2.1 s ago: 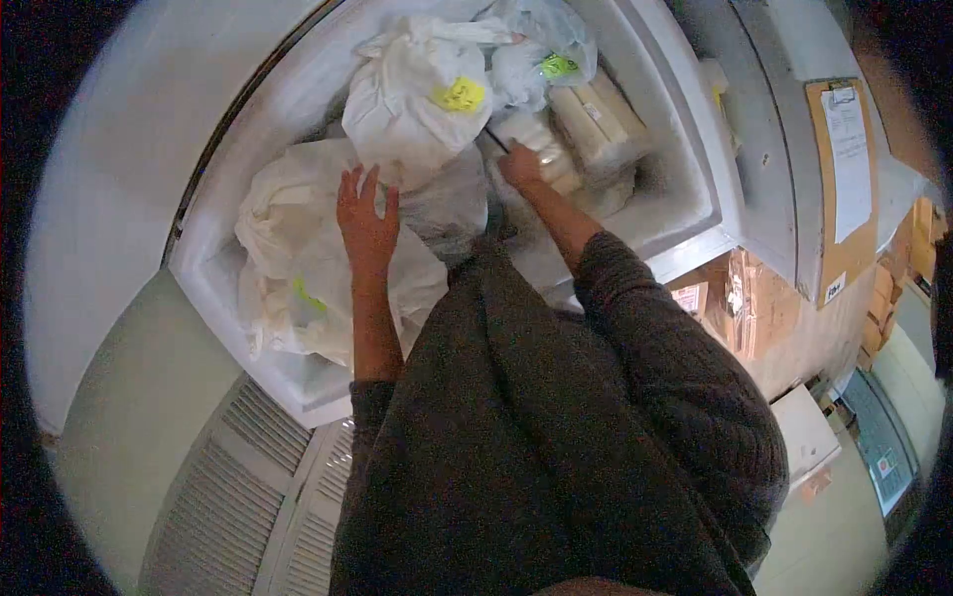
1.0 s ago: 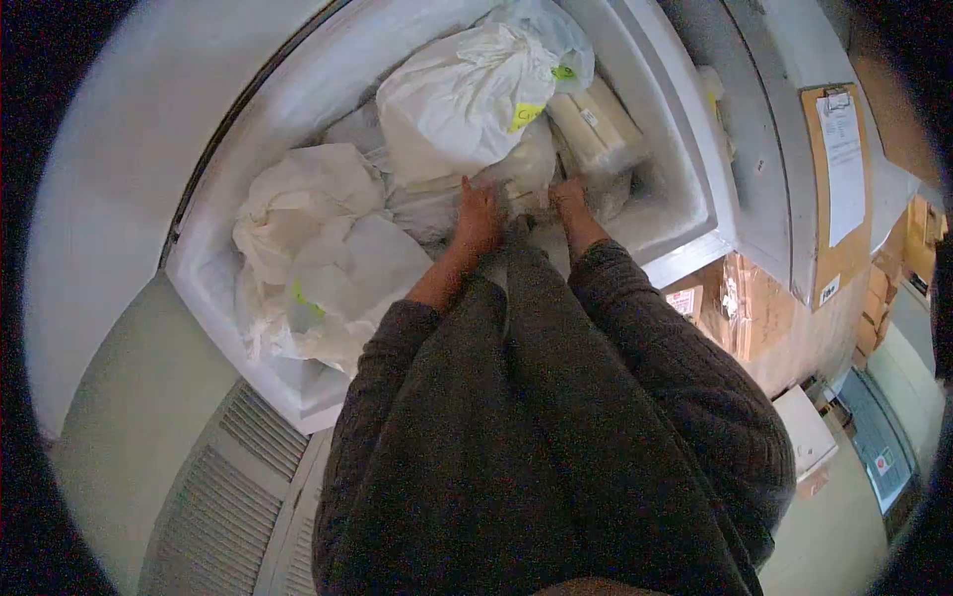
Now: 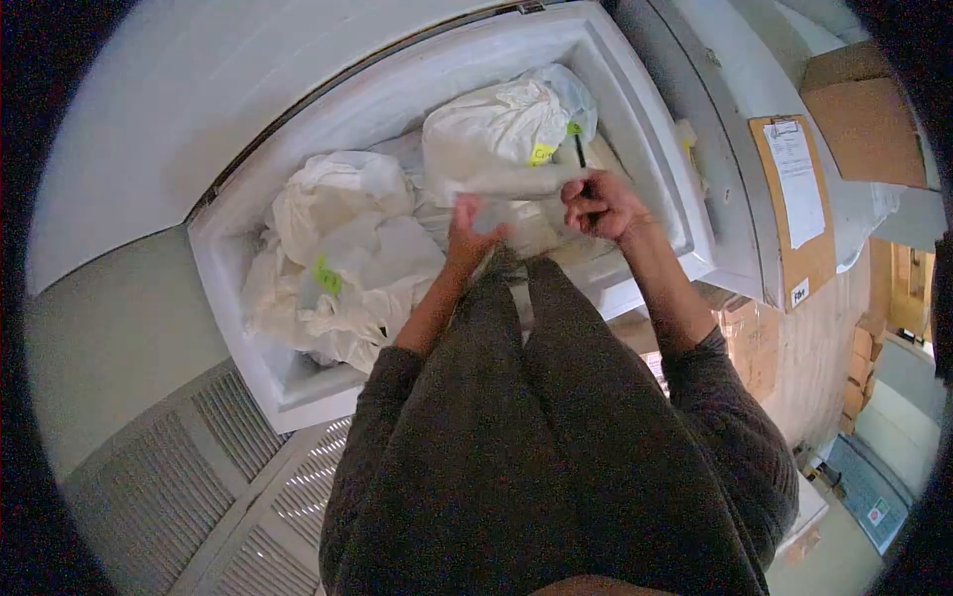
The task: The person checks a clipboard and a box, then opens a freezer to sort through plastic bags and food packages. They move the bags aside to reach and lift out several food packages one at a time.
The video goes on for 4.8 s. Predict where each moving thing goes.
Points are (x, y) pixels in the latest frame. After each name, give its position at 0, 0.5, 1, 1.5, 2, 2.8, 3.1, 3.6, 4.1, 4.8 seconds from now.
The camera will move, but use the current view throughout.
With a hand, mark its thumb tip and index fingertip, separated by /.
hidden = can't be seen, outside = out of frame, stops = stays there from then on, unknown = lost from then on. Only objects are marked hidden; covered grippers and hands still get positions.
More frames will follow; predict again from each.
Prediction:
black pen: (581, 155) (582, 84) (493, 137) (667, 173) (618, 210) (552, 226) (533, 207) (562, 218) (564, 228) (566, 242)
white plastic bag with yellow label: (494, 134) (494, 134) (494, 134) (494, 134) (490, 141) (488, 138) (487, 140) (490, 154) stops
clear pack of pastry rolls: (514, 186) (402, 155) (392, 178) (623, 206) (612, 224) (532, 202) (523, 212) stops
left hand: (503, 223)/(483, 193) (301, 159)/(326, 152) (294, 179)/(320, 181) (497, 177)/(482, 164) (542, 191)/(541, 180) (507, 149)/(507, 159) (494, 153)/(497, 158) (536, 236)/(544, 215) (521, 224)/(529, 201) (550, 382)/(550, 380)
right hand: (570, 181)/(574, 184) (569, 93)/(536, 115) (475, 186)/(478, 166) (649, 208)/(653, 198) (625, 228)/(634, 229) (555, 235)/(560, 231) (518, 215)/(524, 208) (552, 221)/(556, 230) (551, 228)/(550, 240) (584, 242)/(590, 237)

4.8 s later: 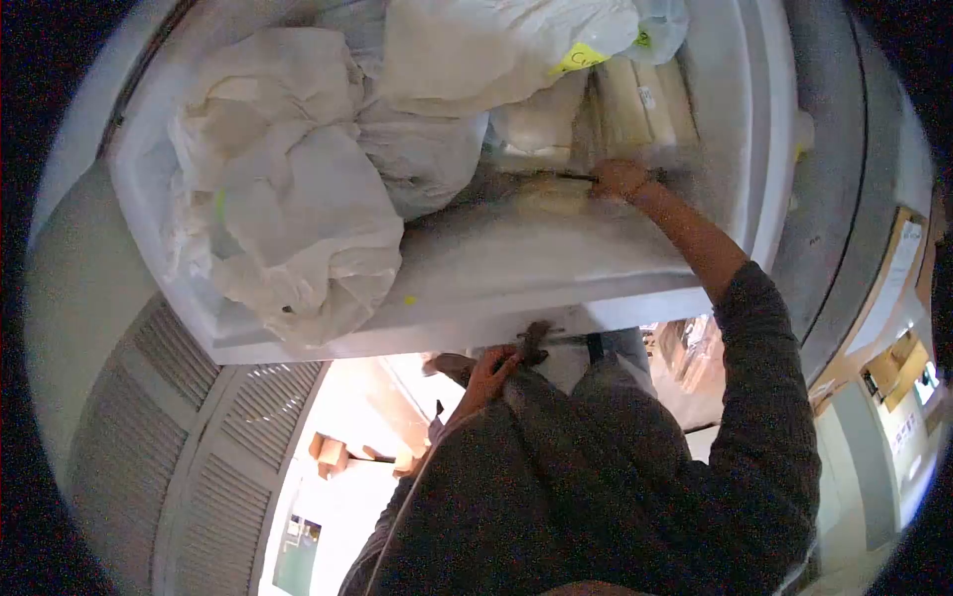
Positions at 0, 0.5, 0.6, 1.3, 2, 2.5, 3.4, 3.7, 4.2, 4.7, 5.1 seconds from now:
black pen: (578, 177) (560, 151) (566, 146) (598, 133) (576, 140) hidden hidden (566, 122) (670, 97) outside (543, 130)
clear pack of pastry rolls: (536, 127) (536, 127) (536, 127) (536, 127) (547, 131) (562, 126) (526, 148) (540, 152) (574, 131) (342, 73) (326, 88)
translucent plastic bag: (539, 107) (539, 107) (539, 107) (539, 107) (559, 109) (577, 107) (536, 130) (541, 130) (587, 54) outside (284, 12)
left hand: (509, 363)/(510, 355) (527, 367)/(521, 353) (518, 360)/(510, 349) (466, 245)/(472, 222) (522, 147)/(530, 111) (521, 140)/(510, 106) (510, 157)/(488, 157) (549, 196)/(513, 147) (617, 198)/(574, 148) (345, 29)/(343, 12) (530, 106)/(505, 90)
right hand: (603, 187)/(612, 181) (562, 166)/(580, 156) (565, 163)/(584, 153) (588, 158)/(589, 162) (567, 110)/(558, 128) (617, 100)/(602, 115) (524, 147)/(537, 149) (544, 151)/(541, 159) (633, 128)/(651, 162) outside (521, 157)/(524, 166)

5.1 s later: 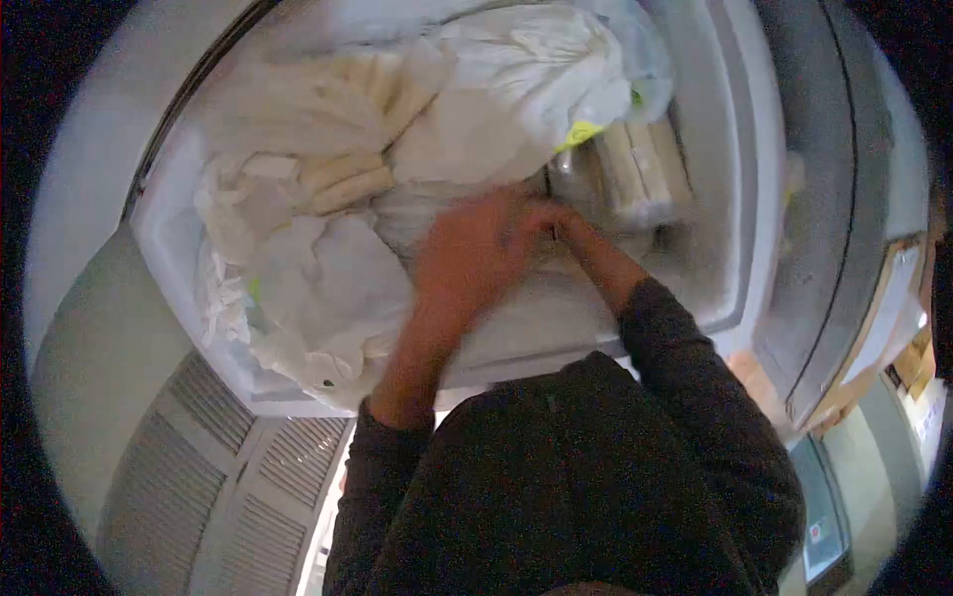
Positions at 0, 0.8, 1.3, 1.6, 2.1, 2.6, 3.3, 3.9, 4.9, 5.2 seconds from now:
black pen: (548, 188) (563, 185) (535, 176) (670, 221) (859, 402) (741, 321) (782, 258) (754, 280) hidden hidden
clear pack of pastry rolls: hidden (534, 200) (547, 190) (591, 246) (647, 415) (605, 364) (655, 219) (622, 241) (453, 120) (445, 178)
translucent plastic bag: (290, 107) (290, 107) (290, 107) (290, 107) (290, 107) (290, 107) (200, 165) hidden outside outside
left hand: (524, 218)/(502, 197) (498, 290)/(487, 262) (530, 351)/(524, 322) (522, 322)/(517, 290) (518, 455)/(502, 366) (522, 397)/(503, 345) (210, 196)/(209, 191) unknown
right hand: (529, 217)/(533, 224) (547, 208)/(547, 213) (527, 182)/(533, 180) (634, 251)/(633, 252) (803, 415)/(780, 390) (720, 360)/(700, 326) (735, 273)/(719, 239) (710, 296)/(687, 252) (477, 129)/(473, 137) (467, 176)/(468, 191)

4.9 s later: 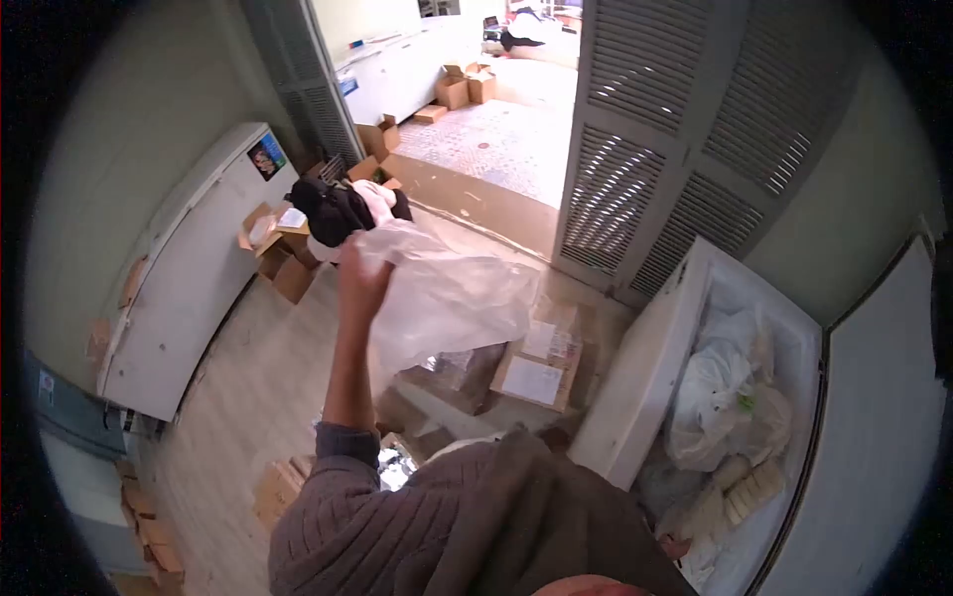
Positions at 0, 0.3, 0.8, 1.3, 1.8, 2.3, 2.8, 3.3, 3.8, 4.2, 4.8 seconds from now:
clear pack of pastry rolls: (703, 529) (694, 513) (697, 525) (697, 520) (697, 515) (688, 516) (688, 522) (686, 521) (686, 519) (687, 518) (683, 526)
translucent plastic bag: (444, 298) (303, 291) (307, 286) (318, 333) (327, 303) (344, 320) (371, 314) (377, 315) (368, 362) (437, 430) (421, 409)
left hand: (396, 253)/(370, 235) (245, 271)/(234, 272) (285, 274)/(274, 272) (270, 320)/(250, 306) (263, 269)/(274, 275) (306, 272)/(318, 280) (335, 262)/(346, 273) (347, 268)/(351, 276) (384, 361)/(386, 361) (420, 434)/(419, 436) (421, 410)/(418, 409)
right hand: (693, 534)/(688, 528) (685, 520)/(680, 515) (685, 538)/(683, 536) (688, 529)/(684, 525) (680, 541)/(674, 538) (677, 544)/(663, 537) (674, 543)/(662, 536) (671, 546)/(659, 541) (671, 551)/(653, 542) (673, 546)/(653, 542) (690, 553)/(693, 553)

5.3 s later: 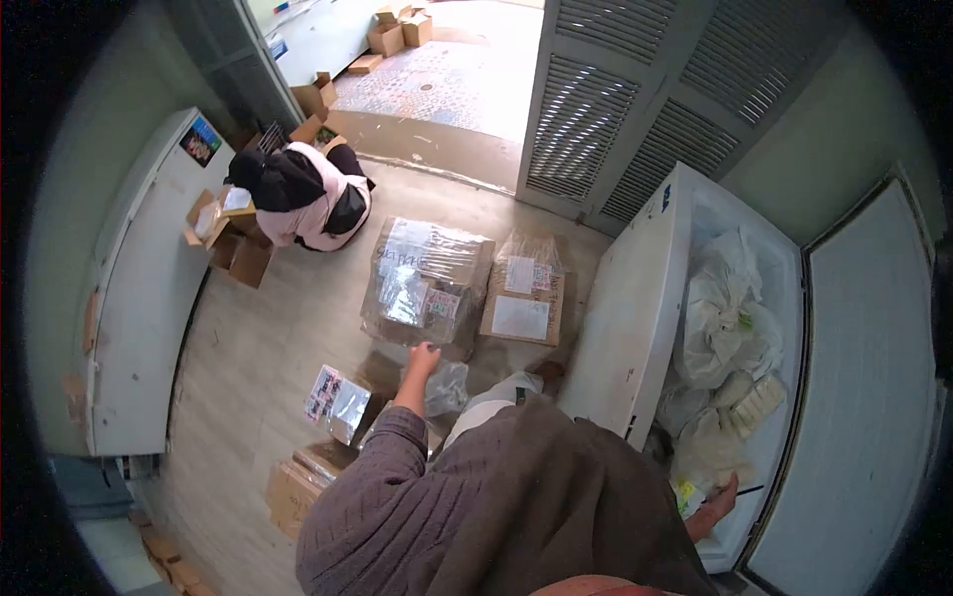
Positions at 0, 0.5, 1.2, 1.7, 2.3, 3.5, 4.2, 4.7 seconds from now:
black pen: (746, 490) (755, 456) (761, 424) (756, 425) (751, 371) (728, 343) (767, 393) (788, 423)
clear pack of pastry rolls: (733, 392) (733, 392) (733, 392) (733, 392) (733, 392) (722, 320) (703, 304) (710, 309)
clear pack of pastry rolls: (758, 405) (758, 405) (758, 398) (753, 408) (696, 315) hidden hidden hidden
clear pack of long pastry rolls: hidden (728, 429) (728, 429) (728, 429) (728, 429) (728, 429) (760, 425) (771, 384)
clear pack of pastry rolls: (710, 450) (653, 353) (664, 275) (708, 323) (696, 313) hidden hidden hidden
left hand: (441, 351)/(431, 344) (612, 337)/(629, 356) (668, 246)/(672, 259) (718, 303)/(702, 304) (705, 301)/(702, 291) (699, 298)/(710, 294) (716, 283)/(705, 292) (729, 289)/(717, 304)
right hand: (736, 474)/(729, 473) (663, 412)/(657, 402) (754, 412)/(757, 427) (749, 420)/(744, 430) (749, 369)/(745, 374) (726, 352)/(737, 339) (753, 438)/(755, 442) (780, 411)/(772, 406)

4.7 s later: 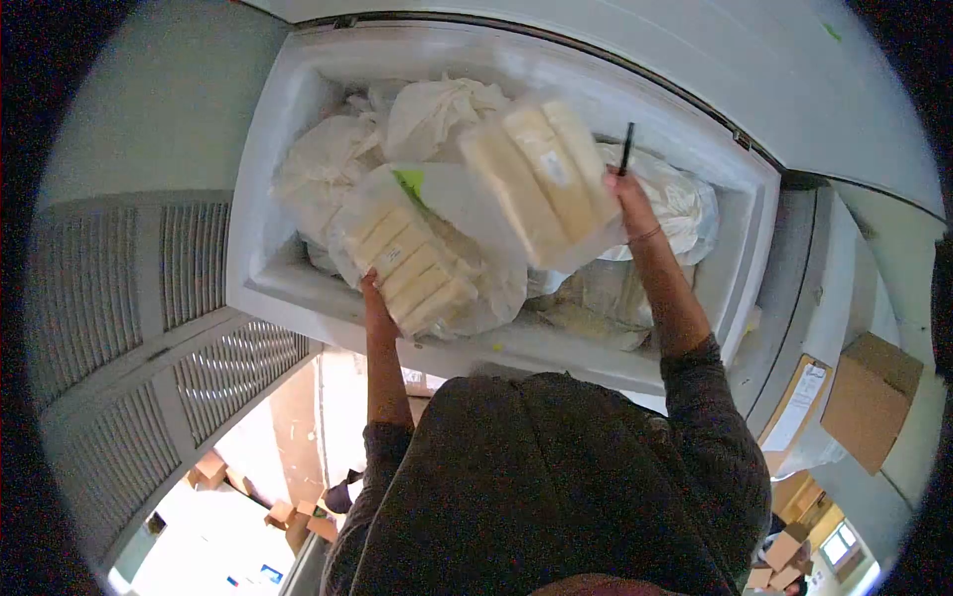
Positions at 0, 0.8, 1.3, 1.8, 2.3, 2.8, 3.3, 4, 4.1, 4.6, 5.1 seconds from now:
black pen: (625, 152) (493, 213) (527, 161) (606, 48) hidden hidden hidden (697, 321) (722, 349) (769, 402) (713, 339)
white plastic bag with yellow label: (658, 209) (658, 209) (628, 209) (565, 154) (407, 111) stops
clear pack of long pastry rolls: (539, 182) (411, 265) (400, 270) (403, 284) (401, 273) hidden hidden (400, 269) (399, 266) (399, 258) (411, 274)
clear pack of pastry rolls: hidden hidden hidden hidden hidden (597, 276) (592, 274) (652, 295) (678, 303) (748, 307) (651, 261)
left hand: (372, 268)/(397, 259) (353, 285)/(364, 263) (365, 279)/(373, 261) stops
right hand: (600, 179)/(581, 178) (490, 253)/(498, 223) (633, 213)/(652, 202) (578, 116)/(612, 83) (547, 170)/(563, 151) (581, 224)/(580, 234) (573, 222)/(577, 232) (670, 323)/(668, 326) (693, 344)/(690, 343) (745, 388)/(738, 376) (677, 331)/(665, 317)

